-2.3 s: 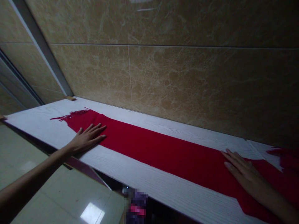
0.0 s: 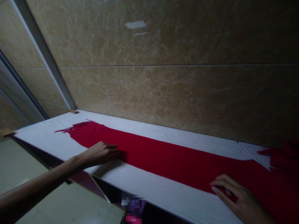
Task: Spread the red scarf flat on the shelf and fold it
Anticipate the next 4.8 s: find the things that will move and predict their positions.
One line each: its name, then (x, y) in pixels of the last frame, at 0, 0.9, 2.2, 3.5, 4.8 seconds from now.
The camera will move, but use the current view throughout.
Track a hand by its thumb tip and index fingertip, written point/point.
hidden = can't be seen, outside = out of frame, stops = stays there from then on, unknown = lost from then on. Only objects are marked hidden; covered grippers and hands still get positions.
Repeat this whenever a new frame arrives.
red fringed scarf: (156, 157) (154, 156) (148, 157) (153, 160) (155, 159)
left hand: (118, 155)/(124, 155) (123, 156)/(124, 159) (119, 158)/(122, 160) (126, 128)/(122, 132) (116, 160)/(124, 158)
right hand: (211, 187)/(210, 188) (203, 181)/(202, 182) (178, 177)/(170, 176) (191, 145)/(194, 154) (208, 150)/(203, 148)

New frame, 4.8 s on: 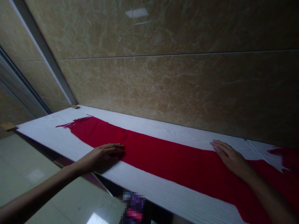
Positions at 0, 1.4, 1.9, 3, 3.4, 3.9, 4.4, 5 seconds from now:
left hand: (117, 156)/(125, 154) (124, 158)/(129, 159) (124, 157)/(126, 159) (115, 151)/(105, 158) (116, 151)/(105, 157) (128, 159)/(131, 163) (151, 170)/(147, 175) (151, 163)/(153, 165)
right hand: (213, 148)/(208, 146) (215, 146)/(211, 146) (216, 146)/(212, 145) (219, 146)/(214, 145) (218, 147)/(214, 145) (216, 147)/(212, 146) stops

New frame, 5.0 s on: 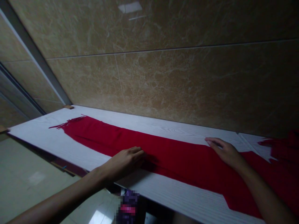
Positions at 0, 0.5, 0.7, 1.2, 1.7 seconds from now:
left hand: (143, 159)/(146, 161) (141, 162)/(145, 167) (142, 164)/(144, 168) (142, 162)/(143, 166) (129, 156)/(137, 147)
right hand: (207, 141)/(204, 141) (207, 142)/(204, 141) (207, 142)/(204, 141) (199, 156)/(195, 147) (209, 182)/(192, 161)

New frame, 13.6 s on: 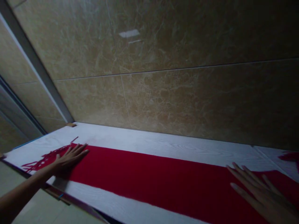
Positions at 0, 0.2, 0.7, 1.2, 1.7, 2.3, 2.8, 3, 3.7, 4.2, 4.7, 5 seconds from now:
red fringed scarf: hidden (148, 178) (135, 175) (139, 176) (143, 174) (141, 174) (141, 173) stops

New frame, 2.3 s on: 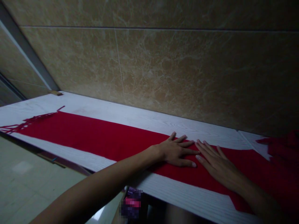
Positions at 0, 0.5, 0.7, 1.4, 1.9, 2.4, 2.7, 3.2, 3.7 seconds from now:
left hand: (197, 169)/(200, 152) (195, 171)/(198, 150) (194, 164)/(198, 148) (177, 142)/(179, 142) (177, 139)/(171, 143) (171, 141)/(166, 141) stops
right hand: (195, 157)/(193, 144) (195, 159)/(194, 146) (198, 151)/(195, 138) (196, 130)/(198, 139) (195, 132)/(204, 142) (194, 133)/(203, 143) (196, 131)/(194, 134) (194, 134)/(196, 135) (195, 134)/(194, 134)

